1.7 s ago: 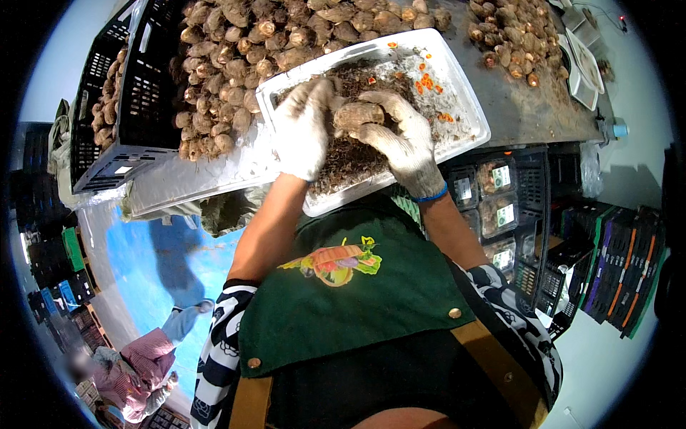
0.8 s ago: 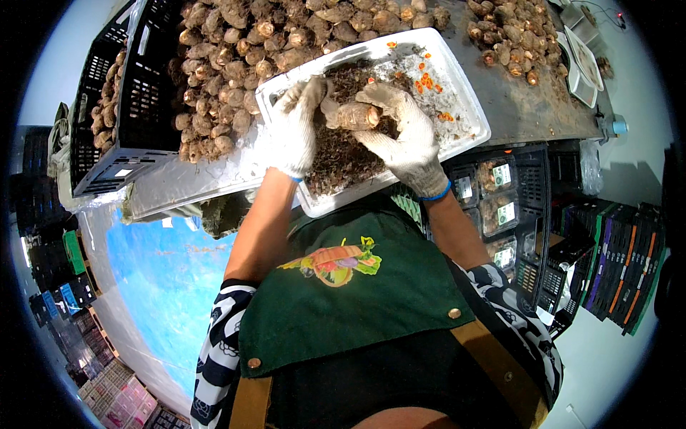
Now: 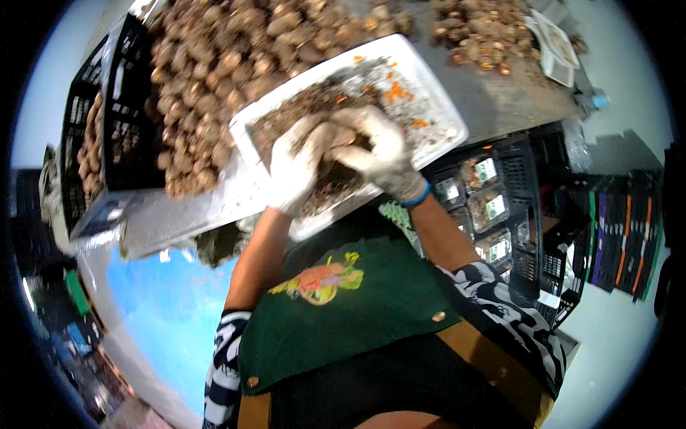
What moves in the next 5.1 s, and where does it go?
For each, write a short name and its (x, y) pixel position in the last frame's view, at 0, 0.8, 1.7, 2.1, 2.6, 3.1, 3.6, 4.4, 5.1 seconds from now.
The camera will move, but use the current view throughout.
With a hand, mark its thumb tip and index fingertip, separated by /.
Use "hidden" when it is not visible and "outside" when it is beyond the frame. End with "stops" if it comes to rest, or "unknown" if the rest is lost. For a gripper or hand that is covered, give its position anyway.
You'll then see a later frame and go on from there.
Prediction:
brown taro root with pale tip: hidden hidden (231, 142) (314, 126) (341, 136) (341, 139) (333, 139) (336, 143) (335, 136)
left hand: (322, 131)/(326, 119) (335, 167)/(330, 154) (238, 155)/(215, 139) (310, 154)/(285, 113) (338, 131)/(348, 119) (328, 133)/(343, 125) (324, 128)/(336, 120) (311, 120)/(319, 116) (333, 155)/(322, 121)
right hand: (334, 150)/(339, 119) (461, 21)/(446, 19) (342, 123)/(332, 122) (328, 137)/(308, 120) (350, 134)/(325, 141) (354, 128)/(331, 146) (339, 144)/(325, 135) (358, 126)/(327, 147) (335, 135)/(334, 119)

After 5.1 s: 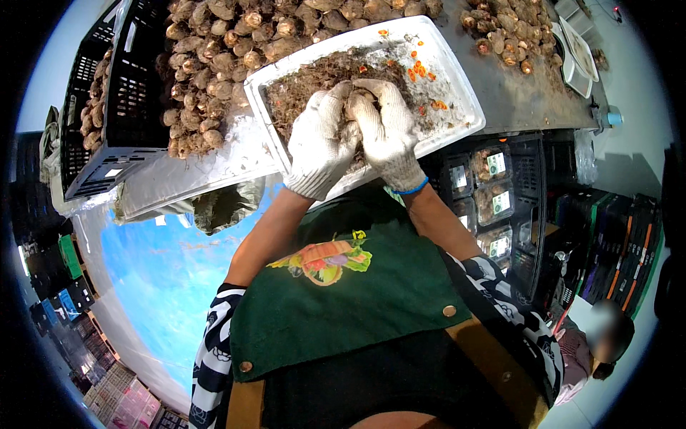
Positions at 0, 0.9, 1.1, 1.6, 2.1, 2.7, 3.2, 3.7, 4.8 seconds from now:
brown taro root with pale tip: (358, 103) (352, 106) (347, 107) (338, 102) (337, 96) (359, 97) (349, 99) (345, 111) (367, 90)
left hand: (353, 123)/(346, 85) (362, 125)/(342, 89) (357, 122)/(326, 68) (347, 121)/(313, 69) (327, 91)/(327, 72) (313, 85)/(325, 85) (331, 90)/(339, 75) (345, 124)/(340, 92) (315, 95)/(319, 97)
right hand: (358, 101)/(359, 85) (377, 73)/(369, 79) (354, 95)/(353, 94) (363, 89)/(354, 78) (337, 125)/(343, 85) (364, 111)/(376, 73) (356, 110)/(366, 72) (362, 86)/(357, 92) (382, 103)/(372, 76)

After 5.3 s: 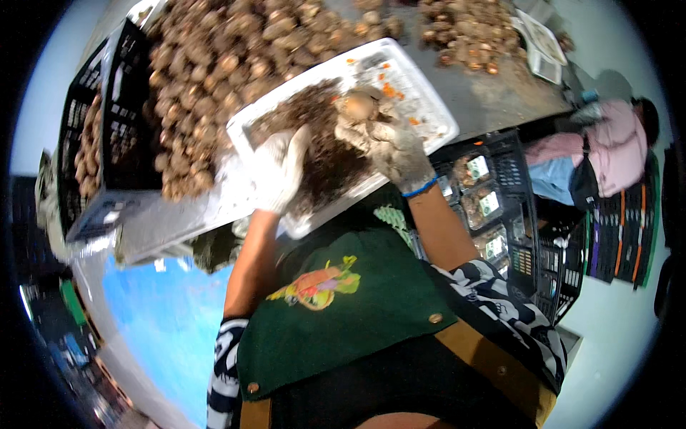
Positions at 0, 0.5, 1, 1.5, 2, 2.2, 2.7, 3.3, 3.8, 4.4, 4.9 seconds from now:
brown taro root with pale tip: (358, 105) (467, 76) hidden hidden hidden hidden hidden hidden hidden hidden hidden
slender hairy taro root with pale tip: hidden hidden hidden (166, 144) (278, 133) (299, 138) (310, 132) (317, 125) (304, 135) (315, 127) (324, 121)
left hand: (303, 141)/(303, 144) (305, 168)/(302, 159) (329, 160)/(325, 159) (181, 146)/(169, 142) (254, 139)/(263, 117) (284, 140)/(295, 121) (293, 140)/(306, 128) (310, 144)/(297, 116) (282, 116)/(300, 113) (295, 120)/(301, 109) (301, 125)/(303, 113)
right hand: (370, 119)/(359, 95) (478, 72)/(476, 75) (418, 52)/(408, 61) (359, 121)/(355, 116) (312, 136)/(305, 117) (315, 137)/(307, 123) (328, 138)/(318, 126) (338, 124)/(321, 130) (311, 148)/(306, 132) (334, 126)/(316, 134) (335, 125)/(327, 131)

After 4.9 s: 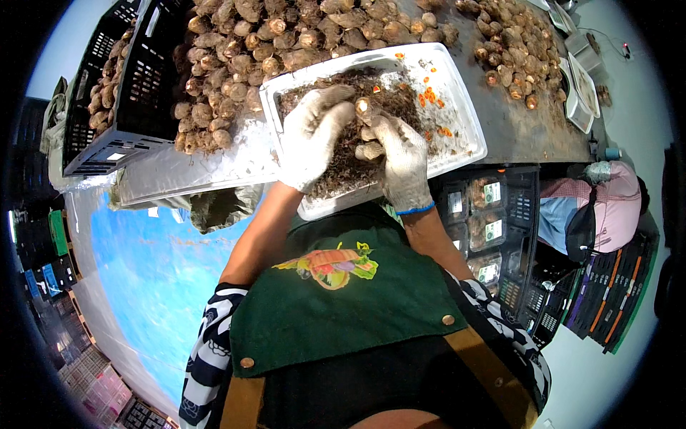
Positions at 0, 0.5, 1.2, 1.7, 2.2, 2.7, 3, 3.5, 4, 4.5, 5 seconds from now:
slender hairy taro root with pale tip: (367, 110) (366, 111) (371, 117) (375, 111) (379, 104) (382, 110) (361, 115) (361, 134) (355, 137) (355, 140) (371, 141)
left hand: (344, 108)/(348, 96) (334, 105)/(342, 106) (361, 107)/(368, 94) (356, 113)/(358, 112) (368, 118)/(363, 106) (352, 116)/(355, 101) (349, 128)/(353, 106) (356, 128)/(359, 115) (317, 110)/(325, 111) (327, 130)/(337, 128) (357, 149)/(361, 127)
right hand: (378, 118)/(367, 120) (378, 120)/(366, 119) (378, 127)/(373, 117) (386, 122)/(379, 109) (402, 110)/(372, 114) (394, 119)/(370, 121) (387, 121)/(382, 99) (370, 130)/(361, 117) (372, 137)/(365, 123) (361, 149)/(354, 129) (369, 156)/(365, 131)

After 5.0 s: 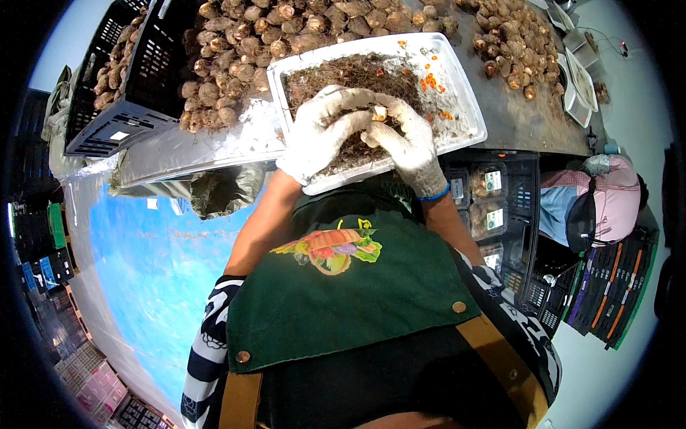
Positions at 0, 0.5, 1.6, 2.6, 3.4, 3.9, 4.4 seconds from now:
slender hairy taro root with pale tip: (375, 113) (376, 104) (374, 103) (387, 99) (379, 92) stops
left hand: (362, 119)/(366, 99) (346, 89)/(347, 75) (336, 81)/(344, 79) (368, 104)/(373, 90) (365, 113)/(363, 85) (362, 111)/(357, 85) (360, 104)/(369, 92)
right hand: (373, 127)/(369, 105) (383, 120)/(387, 92) (380, 117)/(388, 93) (396, 107)/(390, 86) (380, 106)/(375, 79) (372, 103)/(369, 82) (393, 92)/(382, 72)

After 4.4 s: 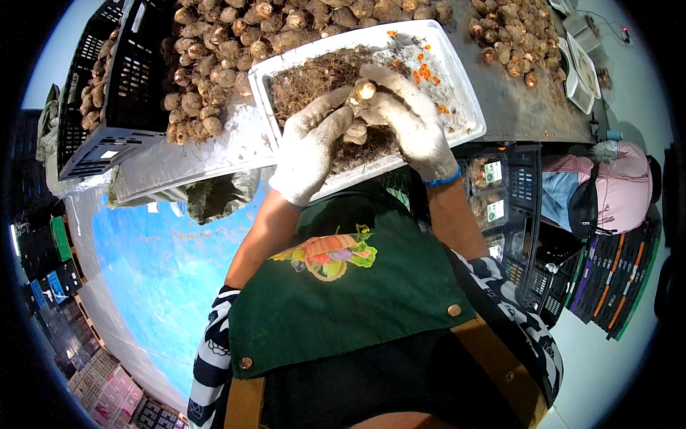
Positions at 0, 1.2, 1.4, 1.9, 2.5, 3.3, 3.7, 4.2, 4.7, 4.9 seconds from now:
slender hairy taro root with pale tip: (361, 94) (367, 95) (374, 106) (371, 112) (374, 109) (390, 92) (399, 96) (396, 98) (408, 85) (409, 89)
left hand: (346, 111)/(356, 95) (324, 94)/(334, 87) (353, 100)/(359, 89) (349, 99)/(359, 92) (357, 112)/(365, 104) (357, 96)/(357, 92) (377, 100)/(380, 81) (372, 91)/(374, 80) (386, 97)/(388, 84) (373, 106)/(378, 97)
right hand: (380, 97)/(368, 74) (383, 106)/(378, 84) (379, 118)/(379, 91) (373, 119)/(374, 94) (375, 117)/(375, 95) (412, 97)/(398, 84) (398, 105)/(403, 86) (397, 109)/(403, 88) (412, 99)/(407, 82) (413, 105)/(424, 79)

